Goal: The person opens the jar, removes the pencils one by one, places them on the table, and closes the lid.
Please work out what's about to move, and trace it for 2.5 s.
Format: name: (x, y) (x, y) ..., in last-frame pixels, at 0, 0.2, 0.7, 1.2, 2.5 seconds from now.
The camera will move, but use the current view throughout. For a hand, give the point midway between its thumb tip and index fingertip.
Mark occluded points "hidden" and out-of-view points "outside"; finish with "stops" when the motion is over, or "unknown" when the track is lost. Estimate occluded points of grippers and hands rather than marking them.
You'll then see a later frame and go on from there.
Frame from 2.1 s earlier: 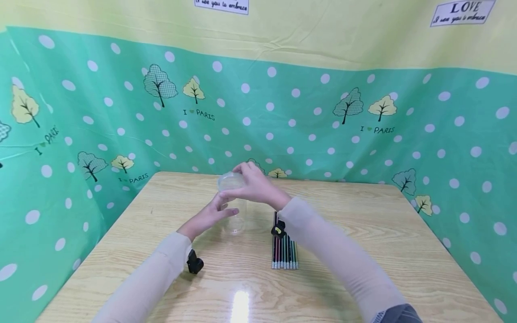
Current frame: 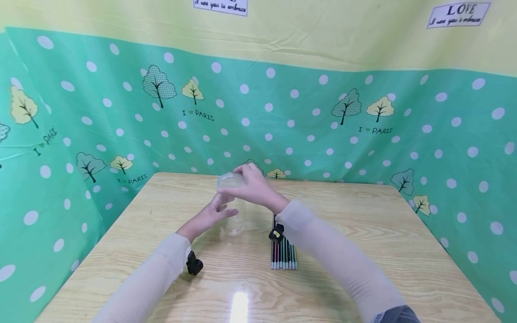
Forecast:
right hand: (223, 183) (223, 182) (224, 179) (226, 182) (245, 186)

